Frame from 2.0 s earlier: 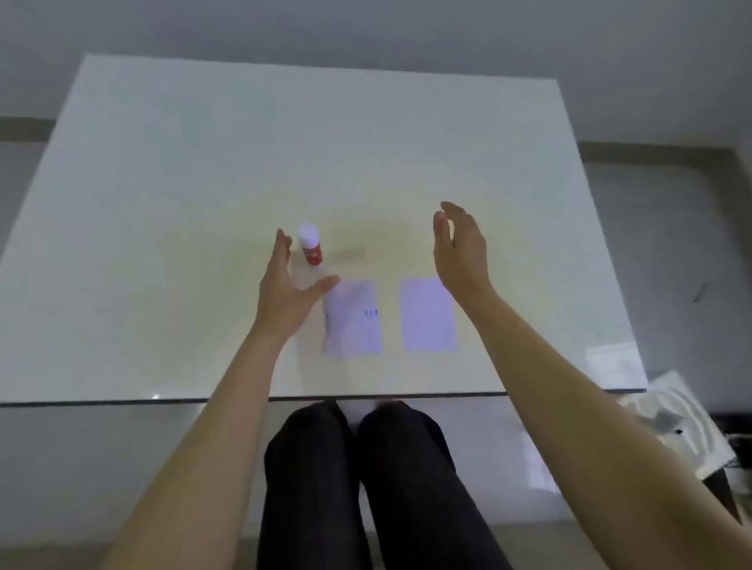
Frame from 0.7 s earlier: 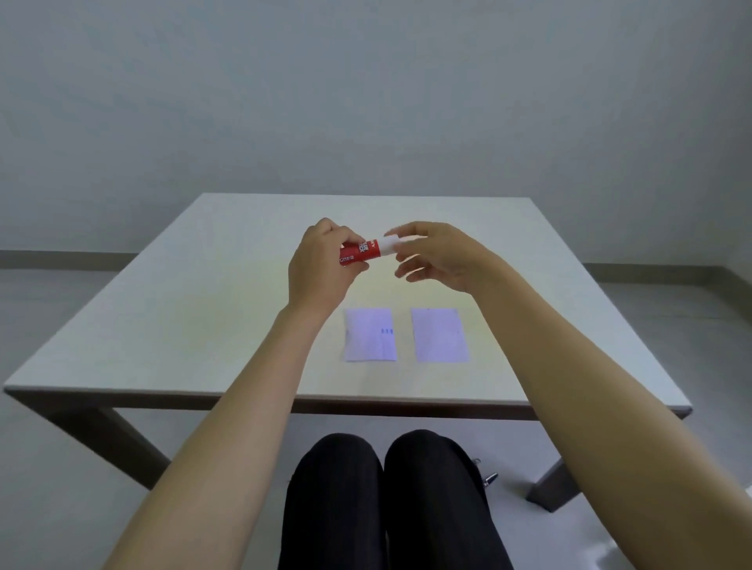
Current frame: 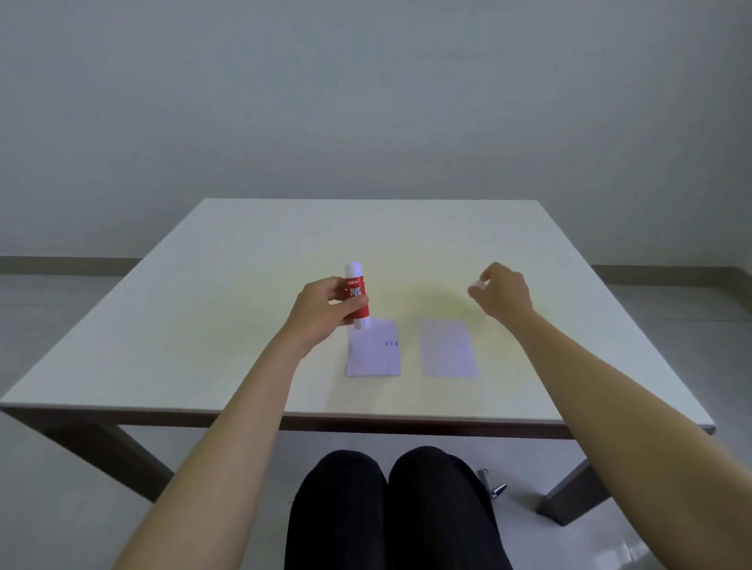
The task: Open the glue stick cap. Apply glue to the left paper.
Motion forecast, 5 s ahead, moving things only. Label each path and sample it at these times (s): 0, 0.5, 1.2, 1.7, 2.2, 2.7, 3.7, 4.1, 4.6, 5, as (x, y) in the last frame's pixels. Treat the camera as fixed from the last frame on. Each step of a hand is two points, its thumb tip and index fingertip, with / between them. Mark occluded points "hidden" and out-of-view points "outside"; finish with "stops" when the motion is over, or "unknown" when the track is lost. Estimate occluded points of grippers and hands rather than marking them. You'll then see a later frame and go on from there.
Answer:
red and white glue stick: (357, 296) (370, 283) (366, 273) (369, 281) (368, 281) (375, 293) (372, 326) (396, 316) (382, 338) (403, 343)
left hand: (362, 296)/(363, 293) (372, 278)/(371, 275) (365, 269)/(360, 266) (373, 278)/(364, 270) (374, 282)/(367, 271) (380, 293)/(377, 281) (361, 366)/(360, 315) stops
right hand: (479, 290)/(484, 287) (419, 274)/(430, 261) (386, 280)/(376, 283) (396, 279)/(384, 306) (394, 280)/(383, 309) (401, 279)/(375, 307) (364, 328)/(365, 326) (386, 319)/(386, 312) (378, 343)/(373, 342) (400, 350)/(389, 349)

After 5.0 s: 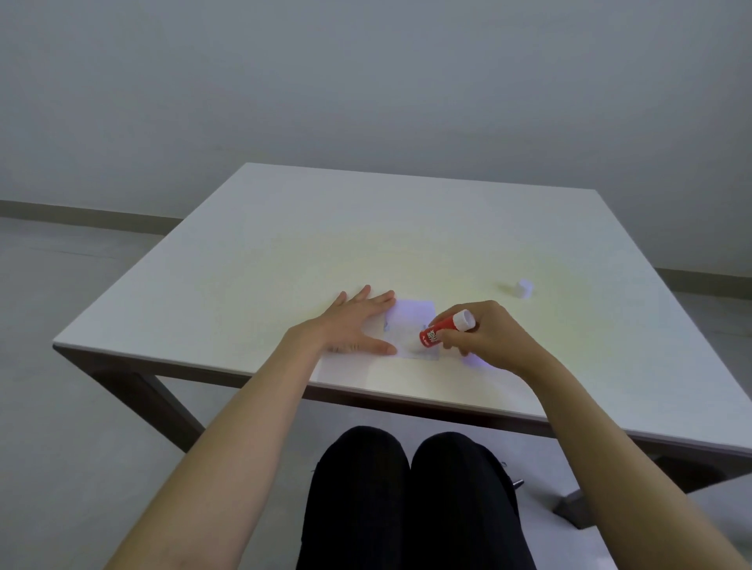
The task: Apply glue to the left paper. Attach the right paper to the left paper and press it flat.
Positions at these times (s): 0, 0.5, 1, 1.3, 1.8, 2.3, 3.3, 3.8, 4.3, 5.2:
red and white glue stick: (444, 329) (466, 324) (447, 324) (430, 313) (423, 317) (440, 288) (372, 257) stops
paper slip with printed text: (410, 329) (410, 329) (410, 329) (410, 329) (410, 329) (410, 329) (410, 329) (410, 327) (398, 350) (492, 296)
left hand: (396, 348)/(394, 293) (394, 347)/(393, 294) (395, 349)/(393, 293) (396, 349)/(394, 293) (398, 350)/(391, 288) (442, 289)/(444, 297) (372, 256)/(374, 268) (374, 265)/(360, 251) (369, 222)/(317, 178) (460, 302)/(441, 281)
right hand: (440, 335)/(430, 333) (462, 328)/(455, 325) (440, 328)/(435, 332) (420, 314)/(419, 313) (420, 314)/(416, 316) (439, 297)/(433, 292) (409, 348)/(405, 333) (395, 363)/(406, 335) (398, 389)/(409, 399) (526, 313)/(518, 316)

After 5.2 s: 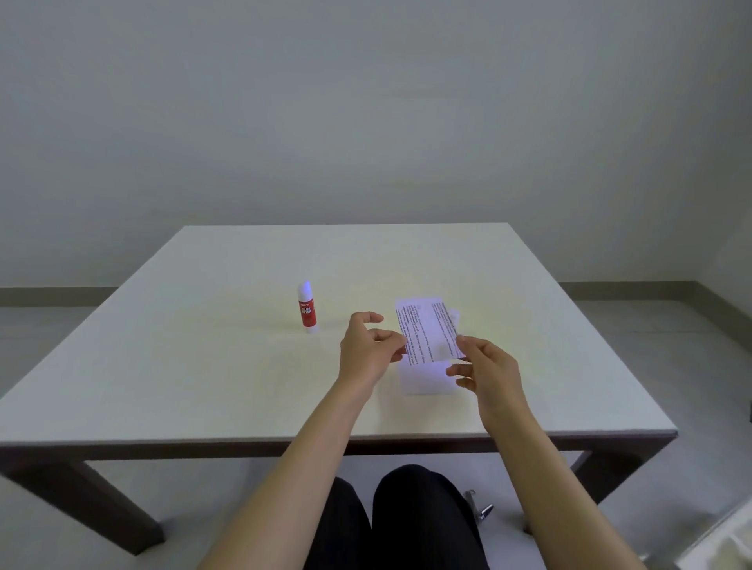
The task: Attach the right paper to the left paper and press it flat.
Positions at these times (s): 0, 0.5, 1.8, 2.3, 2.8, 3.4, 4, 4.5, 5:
paper slip with printed text: (428, 330) (434, 358) (430, 364) (392, 358) (375, 362) stops
left hand: (401, 339)/(383, 322) (402, 368)/(389, 349) (420, 380)/(413, 342) (386, 387)/(380, 338) (385, 390)/(374, 327) (389, 391)/(376, 330) stops
right hand: (458, 342)/(452, 345) (457, 371)/(460, 379) (451, 370)/(440, 357) (400, 384)/(404, 350) (368, 396)/(362, 358) (377, 396)/(379, 351) (403, 375)/(407, 339) (369, 412)/(374, 365) (392, 366)/(395, 333)

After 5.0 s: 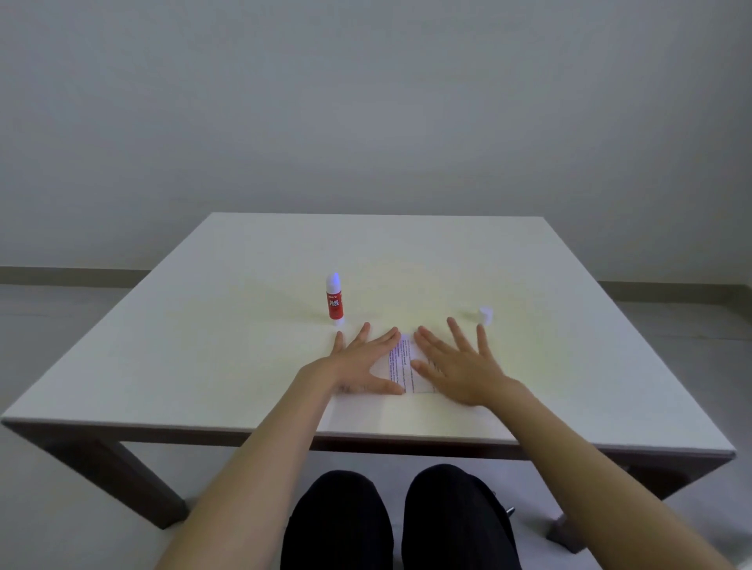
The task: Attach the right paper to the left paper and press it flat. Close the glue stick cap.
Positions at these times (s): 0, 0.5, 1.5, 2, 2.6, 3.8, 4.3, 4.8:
red and white glue stick: (335, 301) (335, 301) (368, 304) (374, 314) (374, 316) (354, 329) (368, 337) (369, 342)
small white glue cap: (485, 315) (485, 315) (485, 315) (485, 315) (485, 315) (433, 321) (397, 322) (396, 334)
left hand: (406, 389)/(399, 329) (372, 332)/(372, 327) (369, 299)/(373, 298) (381, 306)/(379, 307) (379, 307)/(379, 313) (359, 334)/(360, 315) (373, 340)/(378, 317) (385, 340)/(383, 324)
right hand: (413, 362)/(416, 327) (398, 383)/(403, 336) (376, 325)/(384, 334) (392, 326)/(382, 341) (390, 330)/(392, 339) (432, 323)/(435, 313) (398, 323)/(392, 310) (386, 329)/(397, 341)

